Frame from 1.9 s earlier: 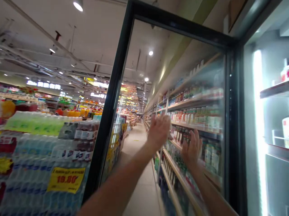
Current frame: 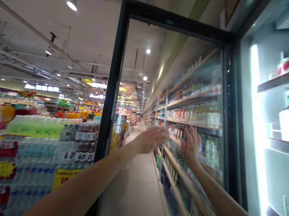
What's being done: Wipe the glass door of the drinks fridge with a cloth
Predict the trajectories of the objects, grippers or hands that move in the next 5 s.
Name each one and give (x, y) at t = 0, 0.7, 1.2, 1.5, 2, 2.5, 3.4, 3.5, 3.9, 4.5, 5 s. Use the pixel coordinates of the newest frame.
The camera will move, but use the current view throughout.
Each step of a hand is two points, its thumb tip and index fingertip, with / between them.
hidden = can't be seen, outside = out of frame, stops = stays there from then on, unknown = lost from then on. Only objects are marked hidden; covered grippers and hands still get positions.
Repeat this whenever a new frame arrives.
crumpled white cloth: (162, 136) (157, 125) (143, 97) (162, 105) (135, 94) (151, 124) (162, 104) (172, 116) (172, 110) (161, 155) (137, 135)
left hand: (158, 136)/(166, 131) (151, 124)/(157, 115) (153, 117)/(156, 105) (168, 123)/(172, 112) (144, 107)/(144, 96) (146, 125)/(153, 115) (161, 109)/(164, 97) (169, 117)/(173, 106) (172, 118)/(176, 109) (157, 150)/(167, 143) (139, 159)/(145, 148)
right hand: (182, 137)/(184, 128) (183, 138)/(185, 127) (183, 139)/(184, 128) (186, 140)/(190, 129) (186, 139)/(188, 129) (185, 139)/(184, 131) (185, 139)/(185, 131) (185, 139)/(185, 131) (186, 139)/(188, 130) (187, 140)/(190, 130) (187, 140)/(187, 131)

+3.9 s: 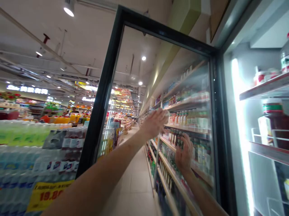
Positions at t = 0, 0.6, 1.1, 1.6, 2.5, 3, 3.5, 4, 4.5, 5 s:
crumpled white cloth: (164, 116) (153, 163) (128, 143) (140, 189) (139, 119) (162, 157) (146, 124) (153, 132) (195, 138) (178, 132)
left hand: (164, 125)/(168, 115) (148, 158)/(158, 150) (130, 168)/(137, 156) (134, 182)/(143, 170) (146, 140)/(150, 128) (158, 153)/(167, 144) (150, 145)/(156, 134) (153, 145)/(151, 127) (136, 146)/(136, 131) (135, 144)/(134, 130)
right hand: (178, 146)/(180, 136) (179, 147)/(181, 136) (179, 146)/(179, 137) (179, 146)/(178, 138) (181, 147)/(179, 138) (181, 147)/(179, 138) (181, 147)/(179, 138) (159, 151)/(159, 136) (179, 141)/(181, 130) (171, 142)/(173, 132)

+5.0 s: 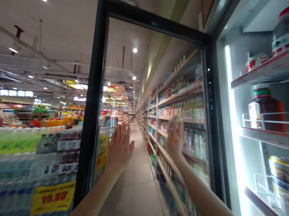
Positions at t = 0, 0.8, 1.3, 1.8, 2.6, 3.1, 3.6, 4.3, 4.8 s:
crumpled white cloth: (175, 124) (180, 112) (148, 131) (172, 126) (152, 136) (161, 137) (147, 159) (162, 149) (154, 155)
left hand: (132, 140)/(130, 127) (132, 139)/(130, 126) (132, 140)/(129, 127) (131, 141)/(130, 128) (130, 143)/(130, 132) (125, 164)/(129, 152) (128, 166)/(128, 154) (131, 168)/(129, 156) (131, 167)/(130, 156)
right hand: (168, 135)/(169, 125) (176, 124)/(176, 115) (159, 137)/(155, 129) (157, 140)/(158, 130) (159, 146)/(157, 137) (153, 152)/(152, 141) (156, 166)/(153, 154) (158, 163)/(155, 152) (162, 163)/(160, 152)

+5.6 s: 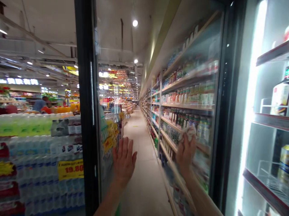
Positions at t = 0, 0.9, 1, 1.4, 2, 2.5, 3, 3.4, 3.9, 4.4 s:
crumpled white cloth: (188, 133) (174, 140) (182, 139) (159, 146) (186, 135) (171, 143) (187, 131) (166, 140) (197, 132) (171, 141)
right hand: (172, 148)/(173, 137) (167, 153)/(165, 142) (171, 153)/(171, 141) (168, 154)/(165, 143) (176, 149)/(177, 139) (174, 151)/(171, 142) (177, 145)/(178, 135) (173, 146)/(172, 136) (183, 145)/(185, 134) (174, 148)/(171, 139)

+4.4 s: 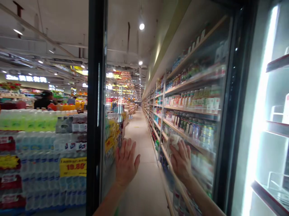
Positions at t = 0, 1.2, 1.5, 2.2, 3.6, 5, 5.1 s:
crumpled white cloth: (174, 143) (163, 140) (186, 131) (161, 116) (115, 160) (170, 165) (166, 167)
left hand: (137, 153)/(136, 141) (136, 153)/(136, 142) (137, 152)/(137, 143) (135, 153)/(136, 142) (93, 208)/(105, 202) (139, 177)/(141, 165) (144, 179)/(147, 166)
right hand: (177, 151)/(175, 141) (173, 145)/(171, 135) (187, 141)/(187, 131) (169, 124)/(167, 114) (120, 174)/(112, 163) (173, 177)/(173, 165) (172, 176)/(169, 164)

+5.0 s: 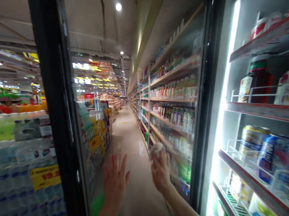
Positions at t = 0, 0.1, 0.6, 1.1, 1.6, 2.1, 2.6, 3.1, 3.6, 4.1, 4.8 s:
crumpled white cloth: (157, 151) (154, 153) (197, 136) (177, 154) (167, 158) (180, 145) (158, 143) (173, 122) (157, 126) (137, 114) (118, 99)
left hand: (128, 168)/(128, 156) (133, 169)/(134, 156) (137, 168)/(140, 157) (135, 167)/(139, 157) (135, 168)/(138, 157) (134, 167)/(138, 156) (133, 167)/(138, 155) (132, 167)/(138, 155) (131, 168)/(137, 156) (119, 176)/(128, 162) (127, 114)/(127, 106)
right hand: (160, 161)/(159, 150) (159, 160)/(156, 150) (183, 148)/(186, 138) (176, 162)/(176, 152) (167, 168)/(165, 158) (166, 159)/(167, 149) (162, 147)/(159, 137) (165, 138)/(165, 128) (157, 136)/(153, 128) (142, 127)/(137, 118) (156, 126)/(155, 116)

